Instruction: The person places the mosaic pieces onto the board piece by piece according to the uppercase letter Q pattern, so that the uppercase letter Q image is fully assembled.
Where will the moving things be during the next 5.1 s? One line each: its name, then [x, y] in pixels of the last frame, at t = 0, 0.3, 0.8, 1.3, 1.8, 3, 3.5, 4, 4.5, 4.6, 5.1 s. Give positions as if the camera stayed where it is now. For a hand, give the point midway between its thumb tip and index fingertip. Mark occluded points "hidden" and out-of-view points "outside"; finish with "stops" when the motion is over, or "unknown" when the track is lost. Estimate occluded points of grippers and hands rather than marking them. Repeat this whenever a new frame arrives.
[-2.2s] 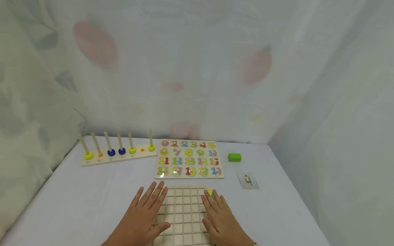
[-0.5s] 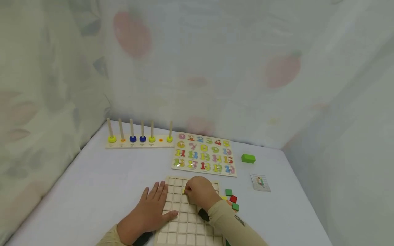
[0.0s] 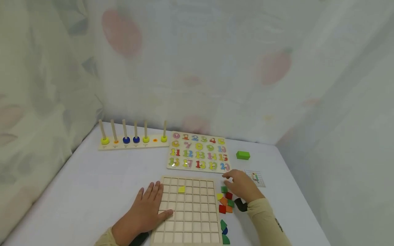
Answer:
red square tile: [229, 195] [229, 195] [229, 194] [191, 191] [189, 188] stops
yellow quarter-circle tile: [220, 196] [220, 196] [220, 196] hidden hidden [199, 188] stops
orange square tile: [223, 201] [223, 201] [223, 201] hidden hidden hidden hidden [224, 200] [208, 193] [196, 198] [180, 196]

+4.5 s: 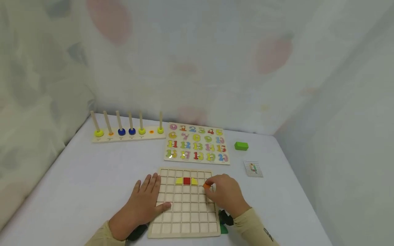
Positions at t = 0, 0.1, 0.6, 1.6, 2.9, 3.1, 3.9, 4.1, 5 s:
orange square tile: [206, 186] [194, 191] [178, 189] stops
orange square tile: [227, 200] [227, 200] [227, 200] [226, 197] [189, 190] [186, 188] stops
right hand: [200, 190] [189, 193] [173, 195] [219, 195] [182, 194] [180, 193] [225, 177] [225, 176] [225, 181]

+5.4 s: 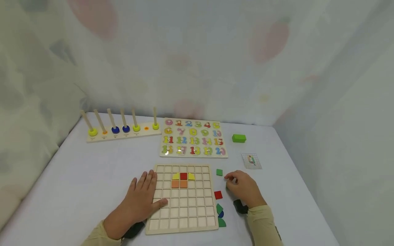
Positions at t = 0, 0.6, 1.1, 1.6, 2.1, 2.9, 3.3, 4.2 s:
orange square tile: [183, 184] [183, 184] [183, 184] [183, 184] [182, 184] [175, 192] stops
green square tile: [228, 185] [227, 183] [204, 186] [190, 183] stops
green square tile: [219, 172] [220, 179] [224, 182] [228, 185] [228, 185] [228, 185] [226, 184] [222, 184]
right hand: [222, 181] [215, 182] [199, 187] [187, 188] [179, 187] [170, 195] [188, 183] [216, 188]

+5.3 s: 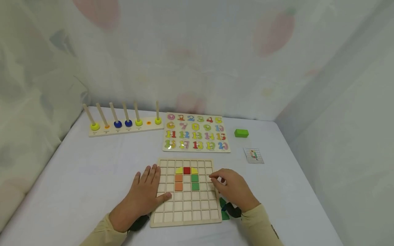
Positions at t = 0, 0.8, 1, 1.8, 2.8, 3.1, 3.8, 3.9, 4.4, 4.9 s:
green quarter-circle tile: [222, 202] [222, 202] [222, 202] [222, 202] [197, 199] [197, 199] [195, 195] stops
right hand: [206, 181] [219, 191] [218, 192] [218, 205] [193, 200] [192, 200] [191, 198] [193, 198] [219, 187] [221, 193]

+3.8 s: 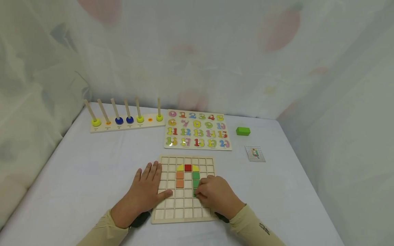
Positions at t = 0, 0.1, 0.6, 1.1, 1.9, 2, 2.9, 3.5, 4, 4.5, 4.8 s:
red square tile: [222, 187] [222, 187] [222, 187] [222, 187] [188, 193] stops
green quarter-circle tile: [226, 214] [226, 214] [226, 214] [226, 214] hidden hidden [224, 211] [222, 199] [182, 191] [178, 193] [178, 191]
right hand: [192, 196] [194, 196] [220, 185] [222, 191] [184, 197] [183, 197] [221, 209] [214, 201] [177, 195] [177, 201] [176, 200]

